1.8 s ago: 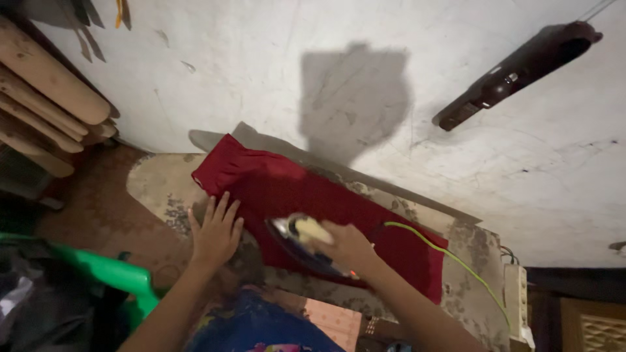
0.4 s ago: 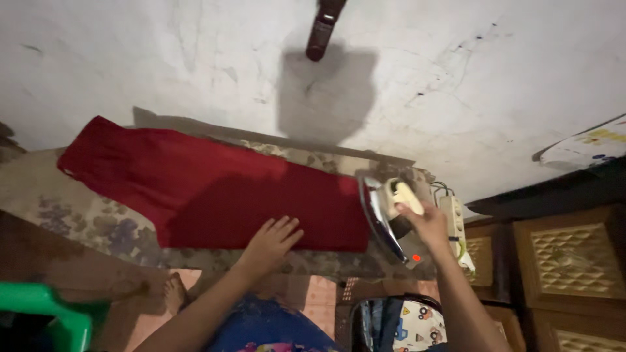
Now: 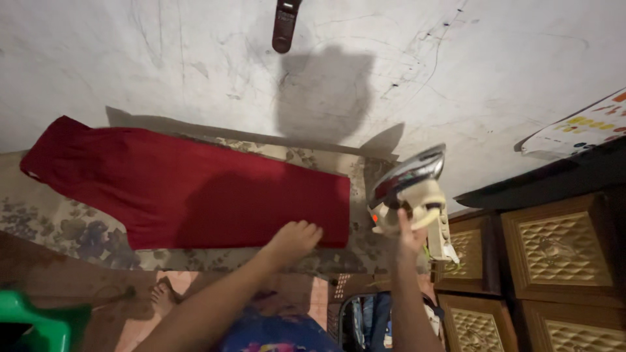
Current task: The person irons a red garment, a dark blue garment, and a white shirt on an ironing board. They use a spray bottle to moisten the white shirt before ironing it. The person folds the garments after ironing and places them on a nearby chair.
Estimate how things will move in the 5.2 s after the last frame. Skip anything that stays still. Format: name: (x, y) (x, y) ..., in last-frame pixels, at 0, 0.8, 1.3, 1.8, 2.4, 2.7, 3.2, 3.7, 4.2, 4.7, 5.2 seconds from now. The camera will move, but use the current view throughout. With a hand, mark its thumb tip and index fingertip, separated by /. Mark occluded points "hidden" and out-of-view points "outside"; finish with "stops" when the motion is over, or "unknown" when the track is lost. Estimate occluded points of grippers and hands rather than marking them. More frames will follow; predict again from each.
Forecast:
cream and chrome clothes iron: (411, 191) (408, 218) (408, 218) (408, 218) (408, 218) (408, 218) (408, 218) (331, 237) (321, 194) (406, 179) (405, 207)
red trousers: (196, 194) (213, 204) (195, 198) (231, 200) (258, 198) stops
left hand: (310, 244)/(319, 230) (327, 215)/(328, 209) (179, 205)/(173, 195) (216, 218)/(202, 202) (291, 211)/(283, 185) (272, 222)/(265, 202) (268, 225)/(258, 202) (244, 213)/(242, 203) (272, 254)/(277, 228) (278, 243)/(276, 215) (279, 236)/(274, 208)
right hand: (399, 211)/(412, 205) (343, 226)/(326, 214) (267, 204)/(282, 196) (311, 197)/(318, 194) (306, 220)/(310, 207) (307, 247)/(314, 252) (389, 245)/(405, 242) (334, 236)/(345, 231) (322, 182)/(333, 179) (405, 195)/(413, 189) (357, 234)/(376, 236)

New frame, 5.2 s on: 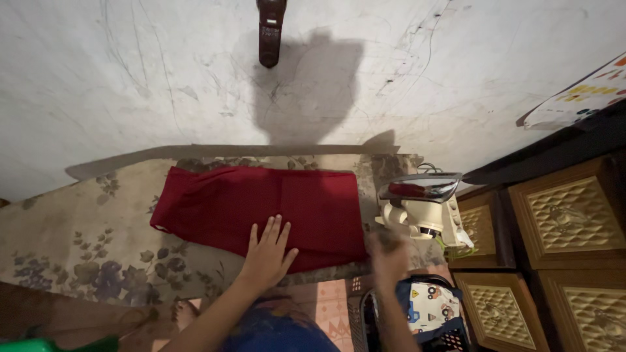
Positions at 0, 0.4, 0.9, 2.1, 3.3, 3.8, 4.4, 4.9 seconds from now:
cream and chrome clothes iron: (419, 202) (419, 202) (419, 202) (419, 202) (234, 252) (237, 251) (254, 215) (338, 205)
red trousers: (264, 211) (262, 210) (214, 216) (244, 211) (116, 213) (116, 213) (116, 213) (203, 224)
left hand: (294, 250)/(285, 223) (294, 243)/(286, 217) (181, 212)/(171, 193) (217, 217)/(210, 220) (179, 234)/(178, 235) (193, 229)/(192, 232) (219, 249)/(206, 235) (230, 243)/(217, 246)
right hand: (371, 237)/(391, 236) (331, 226)/(336, 215) (261, 212)/(275, 201) (386, 236)/(406, 235) (242, 246)/(242, 249) (246, 243)/(248, 239) (263, 204)/(270, 193) (348, 201)/(352, 191)

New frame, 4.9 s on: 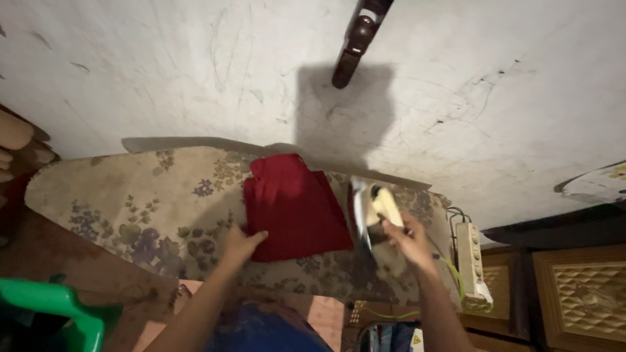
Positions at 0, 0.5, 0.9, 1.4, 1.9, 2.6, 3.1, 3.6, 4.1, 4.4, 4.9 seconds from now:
cream and chrome clothes iron: (378, 223) (403, 213) (417, 224) stops
red trousers: (291, 210) (322, 255) outside outside outside outside hidden hidden hidden hidden hidden
left hand: (265, 234)/(250, 233) (270, 246)/(270, 218) (309, 315)/(323, 274) outside outside/(414, 348) outside/(342, 348) outside outside outside outside outside
right hand: (387, 222)/(390, 214) (381, 236)/(389, 225) (392, 313)/(366, 303) outside outside outside outside/(253, 340) outside outside/(19, 343) outside outside

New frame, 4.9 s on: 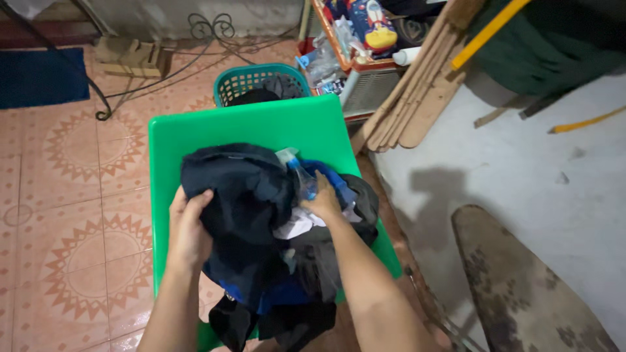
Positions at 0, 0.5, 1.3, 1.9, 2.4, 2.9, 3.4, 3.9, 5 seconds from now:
dark blue trousers: (240, 215) (228, 194) (406, 273) outside outside (416, 259) (417, 254) (470, 310) outside
clear spray bottle with blue neck: (303, 179) (304, 168) (331, 185) (331, 185) (331, 185) (315, 178) (326, 172) (317, 163) hidden
left hand: (209, 192)/(209, 170) (188, 206)/(188, 178) (425, 350)/(443, 315) (429, 327)/(446, 270) (373, 230)/(359, 212) (328, 191)/(316, 192) (337, 197)/(307, 173) (427, 257)/(440, 254) (568, 293)/(560, 287)
right hand: (301, 203)/(319, 170) (296, 194)/(318, 174) (393, 249)/(405, 244) outside (508, 329)/(498, 317) (417, 234)/(413, 233) (421, 229)/(417, 230) (476, 288)/(467, 285) outside

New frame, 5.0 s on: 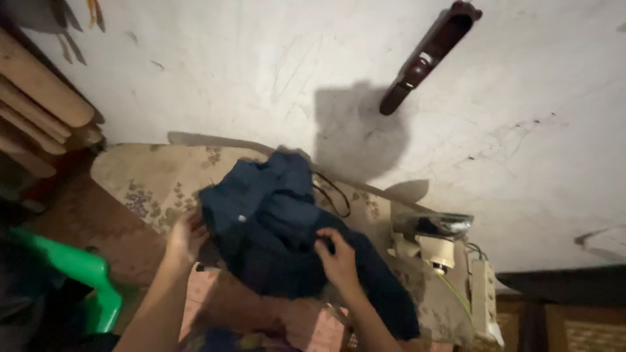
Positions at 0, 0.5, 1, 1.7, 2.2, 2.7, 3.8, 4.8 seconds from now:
dark blue trousers: (289, 235) (268, 208) (227, 201) (239, 204) (242, 209) (238, 215) (241, 221) (236, 202)
left hand: (196, 203)/(206, 202) (183, 168)/(196, 166) (182, 233)/(185, 225) (177, 223)/(174, 216) (194, 199)/(185, 205) (145, 230)/(131, 224) (229, 175)/(221, 169) (194, 237)/(184, 219)
right hand: (320, 239)/(324, 231) (330, 224)/(337, 211) (310, 180)/(323, 155) (365, 265)/(385, 258) (345, 247)/(353, 241) (374, 281)/(389, 268) (352, 208)/(360, 205) (353, 256)/(371, 256)

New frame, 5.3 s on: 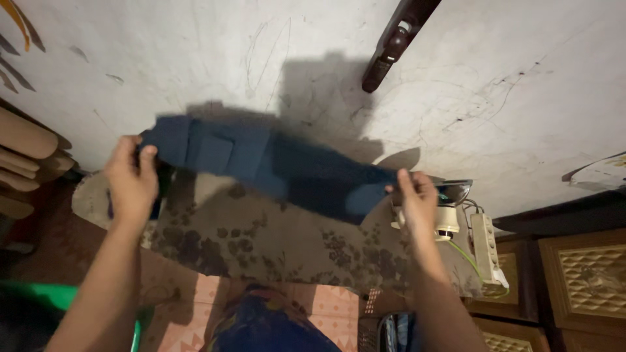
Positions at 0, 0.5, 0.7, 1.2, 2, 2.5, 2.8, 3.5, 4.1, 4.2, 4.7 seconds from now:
dark blue trousers: (259, 164) (242, 216) (240, 221) (245, 224) (247, 200) (238, 204) (241, 201) (221, 146) (233, 184) (244, 187) (250, 202)
left hand: (150, 148)/(139, 146) (197, 252)/(167, 247) (183, 256)/(158, 234) (225, 169)/(231, 160) (177, 197)/(141, 183) (139, 191)/(85, 201) (134, 210)/(96, 226) (34, 2)/outside (148, 92)/(92, 48) (204, 111)/(194, 90) (167, 204)/(159, 198)
right hand: (401, 174)/(399, 182) (371, 274)/(382, 271) (372, 291)/(374, 275) (343, 211)/(349, 203) (354, 226)/(363, 206) (376, 250)/(390, 252) (371, 259)/(373, 254) (432, 188)/(437, 171) (368, 188)/(365, 164) (336, 208)/(333, 181) (293, 223)/(305, 199)

